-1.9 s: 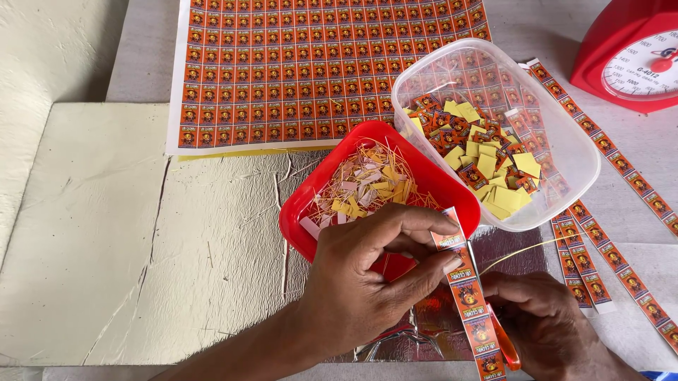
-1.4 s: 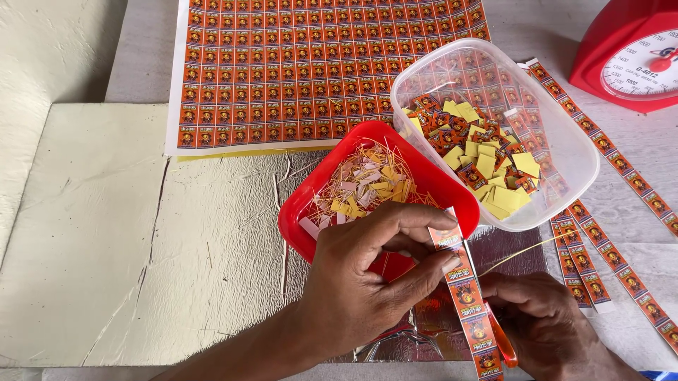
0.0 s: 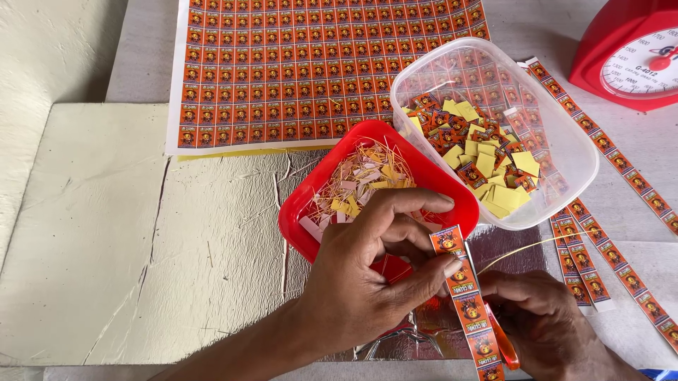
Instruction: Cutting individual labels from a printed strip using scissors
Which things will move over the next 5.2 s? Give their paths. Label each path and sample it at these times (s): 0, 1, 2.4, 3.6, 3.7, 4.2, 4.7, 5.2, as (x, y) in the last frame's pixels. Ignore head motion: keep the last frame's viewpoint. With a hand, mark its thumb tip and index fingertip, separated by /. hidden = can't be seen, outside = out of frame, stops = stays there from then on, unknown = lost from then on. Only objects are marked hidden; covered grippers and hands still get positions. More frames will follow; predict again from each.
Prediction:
orange printed label strip: (470, 310) (469, 311) (477, 318) (478, 320) (479, 320) (467, 314) (291, 175) (251, 194)
orange-handled scissors: (489, 313) (486, 310) (491, 313) (490, 310) (491, 310) (484, 299) (487, 306) (535, 305)
left hand: (460, 267)/(446, 208) (459, 266)/(444, 214) (466, 281)/(453, 241) (468, 282)/(453, 243) (468, 283)/(453, 244) (457, 264)/(449, 225) (178, 61)/(152, 30) (185, 98)/(185, 75)
right hand: (468, 306)/(454, 302) (460, 321)/(448, 306) (461, 321)/(447, 298) (462, 319)/(451, 298) (464, 322)/(449, 296) (463, 320)/(452, 301) (465, 345)/(459, 306) (502, 343)/(498, 294)

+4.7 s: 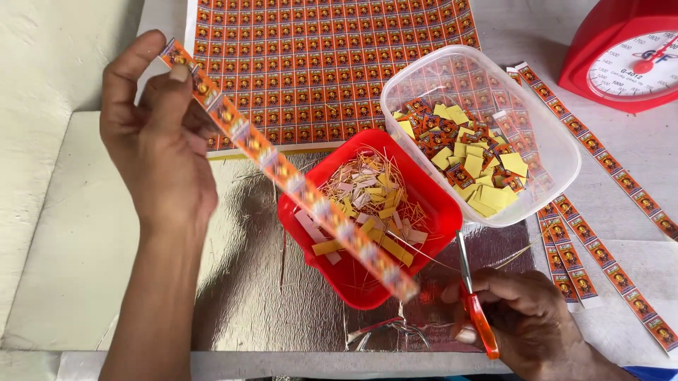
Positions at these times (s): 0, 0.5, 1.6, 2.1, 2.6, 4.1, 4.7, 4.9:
orange printed label strip: (286, 175) (253, 195) (262, 192) stops
orange-handled scissors: (472, 300) (516, 296) hidden outside (497, 328) (425, 312) (431, 321) (417, 315)
long thin paper trimming: (456, 269) (456, 269) (509, 255) (447, 266) (357, 282) (372, 280) (383, 283) (382, 262)
left hand: (182, 72)/(159, 44) (192, 104)/(192, 84) (457, 284)/(448, 295) (462, 252)/(448, 249) (245, 291)/(289, 285) (332, 298)/(339, 285) (344, 281)/(357, 258) (362, 287)/(368, 272)
right hand: (451, 337)/(446, 300) (484, 332)/(482, 287) (667, 309)/outside (651, 343)/(641, 366) (529, 374)/(473, 370) (443, 350)/(407, 349) (458, 371)/(412, 355) (435, 362)/(401, 348)

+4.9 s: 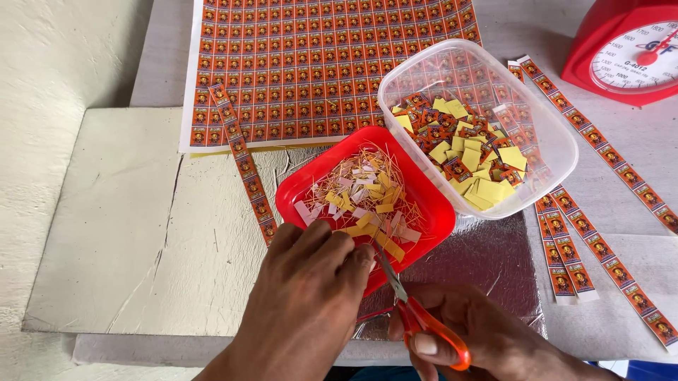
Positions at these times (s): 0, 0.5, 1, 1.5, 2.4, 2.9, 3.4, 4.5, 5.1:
orange printed label strip: (249, 177) (249, 177) (249, 177) (249, 177) (249, 177) (249, 177) (229, 188) (401, 191) (363, 194)
orange-handled scissors: (407, 303) (420, 283) (436, 296) (423, 303) (479, 319) (503, 304) (473, 315) (530, 258) (468, 275)
long thin paper trimming: (372, 250) (362, 264) (349, 269) (347, 261) hidden hidden hidden hidden hidden
left hand: (352, 274)/(358, 259) (347, 277)/(343, 246) (337, 302)/(310, 306) (333, 278)/(306, 296) (362, 220)/(358, 185) (244, 130)/(234, 131) (242, 169)/(229, 154) (367, 206)/(390, 180) (357, 209)/(372, 190)
right hand: (421, 346)/(391, 334) (427, 320)/(405, 319) (451, 339)/(421, 331) (439, 348)/(405, 333) (487, 367)/(464, 359) (506, 355)/(485, 346) (471, 365)/(454, 338) (493, 293)/(501, 247) (438, 308)/(445, 258)

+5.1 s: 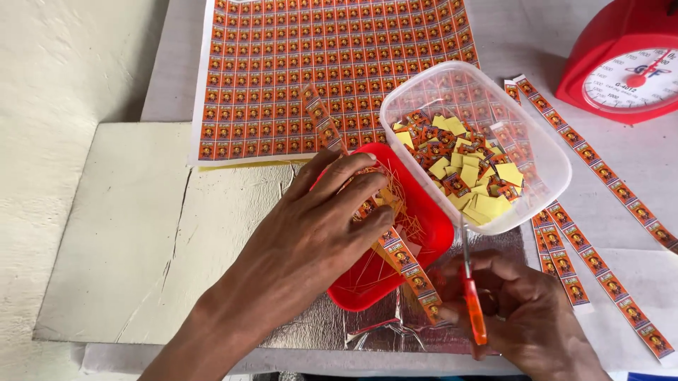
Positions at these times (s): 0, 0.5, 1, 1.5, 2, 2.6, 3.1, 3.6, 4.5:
orange printed label strip: (371, 212) (366, 205) (365, 194) (368, 174) (366, 147) (343, 120) stops
orange-handled scissors: (470, 288) (456, 271) (445, 257) (446, 244) (449, 230) (461, 298) (452, 294) (445, 286) (444, 284)
left hand: (365, 226)/(379, 209) (308, 211)/(281, 171) (302, 188)/(300, 167) (353, 213)/(340, 185) (409, 238)/(401, 201) (396, 212)/(383, 170) (401, 215)/(391, 175) (396, 212)/(386, 174) (397, 213)/(391, 178)
right hand: (441, 320)/(447, 271) (431, 288)/(432, 253) (419, 286)/(423, 243) (413, 272)/(434, 223) (412, 260)/(428, 219) (446, 339)/(430, 300) (442, 336)/(422, 305) (437, 328)/(416, 292) (436, 329)/(416, 294)

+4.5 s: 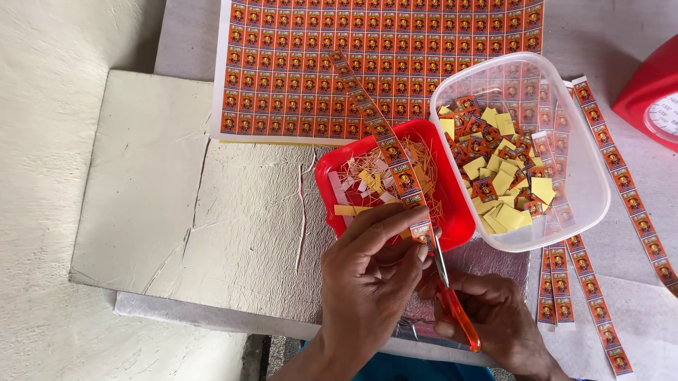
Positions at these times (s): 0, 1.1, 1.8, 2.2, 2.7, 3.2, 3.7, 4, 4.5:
orange printed label strip: (390, 148) (390, 151) (390, 149) (389, 150) (394, 159) (391, 164) (399, 169) stops
orange-handled scissors: (448, 290) (449, 293) (447, 294) (445, 295) (444, 304) stops
left hand: (424, 246)/(425, 211) (424, 250)/(424, 214) (424, 251)/(424, 214) (424, 253)/(424, 215) (418, 239)/(408, 202) (423, 244)/(398, 199) (424, 254)/(402, 213) (422, 253)/(398, 213) (419, 252)/(395, 213)
right hand: (433, 330)/(420, 292) (435, 331)/(422, 298) (431, 332)/(423, 303) (428, 334)/(422, 305) (430, 342)/(426, 318) (429, 345)/(427, 322) (432, 346)/(425, 317) (429, 344)/(425, 320) (426, 343)/(423, 318)

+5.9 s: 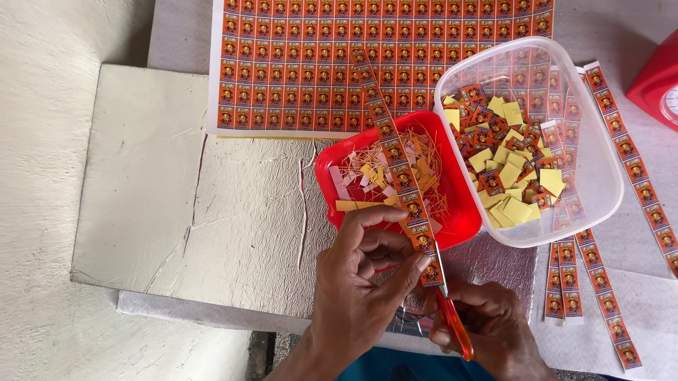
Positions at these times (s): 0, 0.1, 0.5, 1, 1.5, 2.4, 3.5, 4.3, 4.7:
orange printed label strip: (399, 168) (399, 168) (400, 173) (404, 180) (409, 186) (404, 185) (411, 189) (414, 197) (418, 198)
left hand: (425, 258)/(403, 220) (426, 258)/(404, 219) (420, 250)/(397, 206) (420, 245)/(396, 201) (424, 251)/(402, 210) (421, 251)/(400, 208) (428, 258)/(407, 215) (423, 240)/(400, 200) (430, 248)/(408, 208)

